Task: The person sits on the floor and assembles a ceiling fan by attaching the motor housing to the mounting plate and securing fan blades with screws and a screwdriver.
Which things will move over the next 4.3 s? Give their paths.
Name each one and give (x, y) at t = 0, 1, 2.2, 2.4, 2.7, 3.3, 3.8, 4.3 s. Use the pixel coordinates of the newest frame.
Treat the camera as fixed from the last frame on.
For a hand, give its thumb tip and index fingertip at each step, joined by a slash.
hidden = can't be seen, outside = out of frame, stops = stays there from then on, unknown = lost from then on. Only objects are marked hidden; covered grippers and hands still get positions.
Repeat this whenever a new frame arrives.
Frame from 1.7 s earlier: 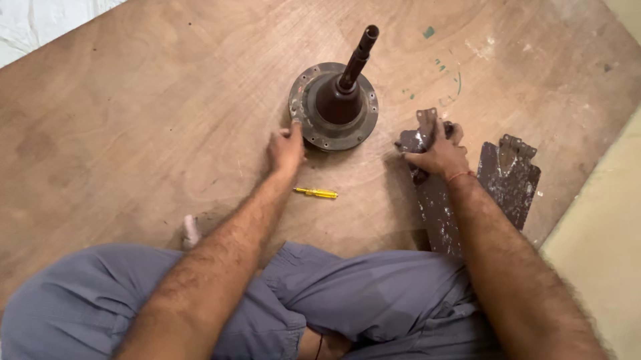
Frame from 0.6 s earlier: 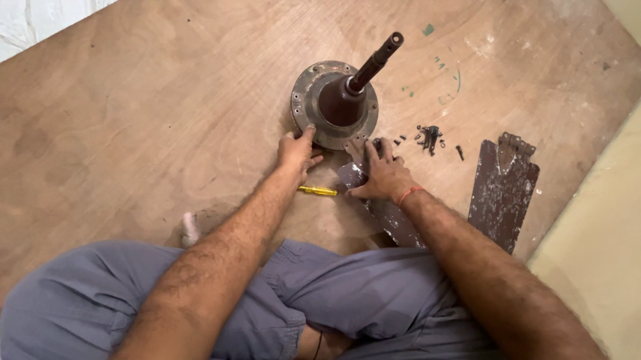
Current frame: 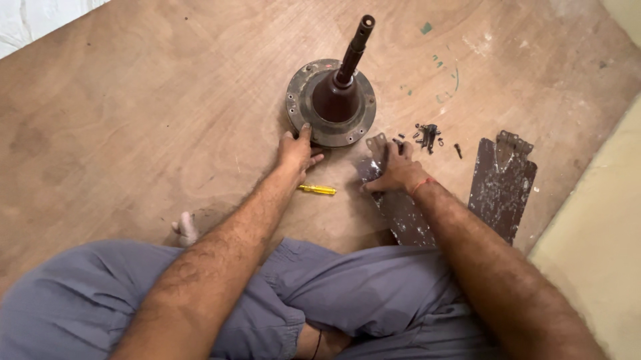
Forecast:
brown cone canopy with tube: (338, 95) (339, 89) (504, 13) (432, 91) (423, 76) (401, 17) (370, 29) (366, 34)
paint-flecked brown fan blade: (401, 208) (394, 196) stops
left hand: (308, 124)/(307, 131) (314, 127)/(307, 132) (320, 131)/(311, 133) (317, 128)/(302, 131) (305, 114)/(291, 118) (357, 103)/(344, 62) (353, 101)/(346, 67) (352, 104)/(345, 67)
right hand: (364, 192)/(390, 142) (343, 110)/(370, 80) (544, 5)/outside (458, 84)/(438, 82) (450, 77)/(435, 74) (428, 4)/outside (395, 17)/outside (389, 18)/(400, 6)

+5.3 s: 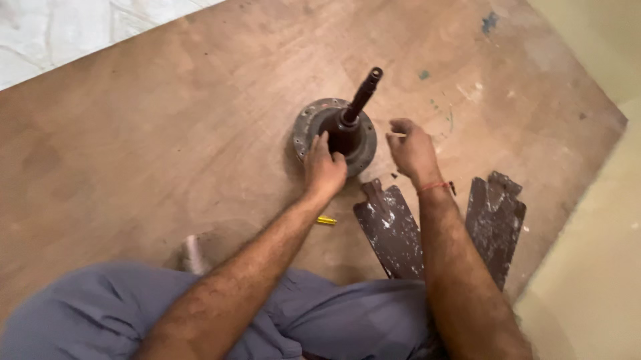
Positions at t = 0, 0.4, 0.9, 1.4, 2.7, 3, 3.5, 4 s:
black shackle bracket: (425, 175) (425, 175) (430, 169) (477, 144) (412, 66) (407, 64) (410, 71) (408, 76)
left hand: (338, 152)/(324, 130) (337, 155)/(326, 132) (338, 153)/(326, 130) (339, 147)/(329, 126) (370, 127)/(371, 82) (380, 103)/(377, 79) (388, 95)/(382, 77) (389, 97)/(383, 78)
right hand: (392, 139)/(396, 130) (450, 173)/(452, 176) (424, 172)/(434, 172) (483, 133)/(478, 134) (402, 78)/(420, 38) (398, 81)/(411, 40) (398, 83)/(409, 46) (394, 88)/(402, 47)

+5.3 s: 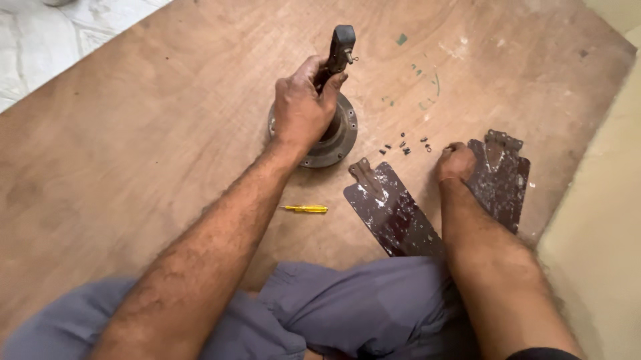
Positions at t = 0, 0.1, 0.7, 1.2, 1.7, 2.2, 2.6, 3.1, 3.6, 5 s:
round fan motor housing with rod: (317, 128) (318, 127) (321, 132) (319, 132) (319, 134) (320, 134) (327, 137) (333, 142) (321, 124) (321, 127)
black shackle bracket: (342, 47) (341, 46) (336, 39) (340, 40) (349, 47) (351, 54) (352, 54) (352, 59) (329, 23) (332, 33)
long dark bolt: (448, 149) (439, 142) (344, 67) (344, 77) (345, 77) hidden hidden hidden (336, 42) (339, 56)
small metal washer: (429, 149) (429, 149) (429, 149) (429, 149) (429, 149) (429, 149) (429, 149) (429, 149) hidden (350, 61)
left hand: (342, 75)/(334, 61) (345, 73)/(337, 59) (337, 67)/(331, 54) (338, 67)/(332, 55) (339, 75)/(340, 56) (336, 83)/(349, 65) (327, 83)/(335, 56) (350, 88)/(332, 56) (333, 40)/(326, 24) (330, 63)/(327, 32)
right hand: (448, 149)/(451, 146) (456, 130)/(459, 127) (352, 70)/(359, 62) (337, 84)/(347, 82) (340, 81)/(351, 78) (328, 86)/(349, 63) (328, 77)/(355, 61) (334, 69)/(373, 46) (414, 130)/(423, 123) (355, 62)/(354, 56)

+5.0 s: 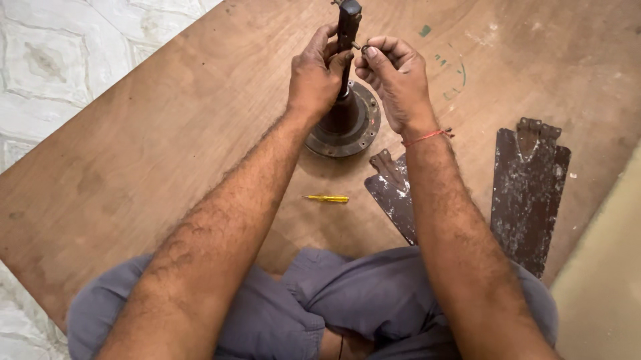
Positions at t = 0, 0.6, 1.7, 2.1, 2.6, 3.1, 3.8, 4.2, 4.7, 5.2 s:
round fan motor housing with rod: (342, 120) (343, 121) (346, 118) (346, 115) (342, 122) (342, 122) (351, 124) stops
small metal nut: hidden hidden hidden hidden (375, 40) (363, 45) (367, 53) (371, 53) stops
left hand: (347, 54)/(342, 23) (348, 56)/(343, 27) (351, 59)/(343, 35) (351, 56)/(344, 31) (351, 53)/(337, 31) (349, 53)/(337, 33) (352, 56)/(337, 42) (355, 59)/(341, 44) stops
right hand: (372, 50)/(370, 44) (366, 49)/(367, 48) (430, 115)/(436, 112) (425, 121)/(424, 119) (381, 34)/(383, 21) (363, 44)/(363, 36) (366, 50)/(362, 43) (372, 35)/(365, 59) (386, 38)/(373, 71) (396, 33)/(376, 51)

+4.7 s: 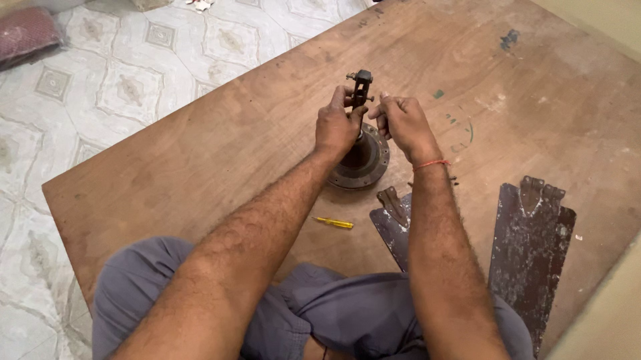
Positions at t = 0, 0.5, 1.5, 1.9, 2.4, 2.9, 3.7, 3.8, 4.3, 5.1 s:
right hand: (386, 92)/(375, 115) (393, 90)/(378, 101) (392, 95)/(377, 103) (394, 96)/(379, 103) (384, 101)/(375, 114) (387, 99)/(378, 104) (379, 93)/(374, 101) (373, 98)/(374, 99) (373, 96)/(374, 104) (382, 97)/(377, 104)

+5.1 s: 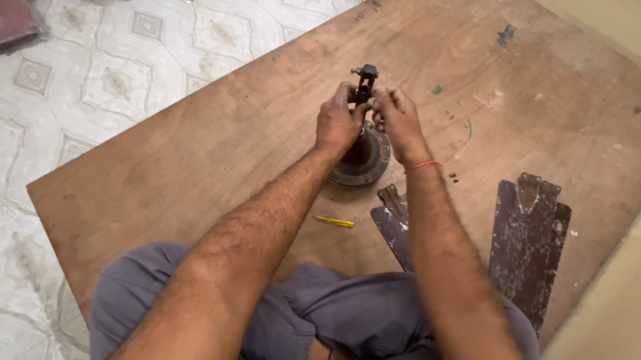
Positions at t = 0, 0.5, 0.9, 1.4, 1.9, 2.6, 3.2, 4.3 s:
round fan motor housing with rod: (358, 154) (349, 159) (348, 152) (346, 149) stops
paint-flecked brown fan blade: (394, 230) (405, 248) (397, 246) (394, 236) (380, 220) stops
black shackle bracket: (367, 82) (360, 77) (352, 76) (363, 78) (361, 83) stops
left hand: (367, 104)/(357, 93) (364, 98)/(349, 84) (363, 94)/(344, 84) (369, 97)/(352, 83) (366, 109)/(348, 95) (344, 175)/(345, 182) (351, 175)/(351, 187) (349, 177)/(352, 188)
right hand: (382, 93)/(377, 100) (383, 213)/(398, 196) (375, 205)/(386, 187) (371, 192)/(382, 182) (364, 176)/(368, 165) (386, 186)/(391, 193) stops

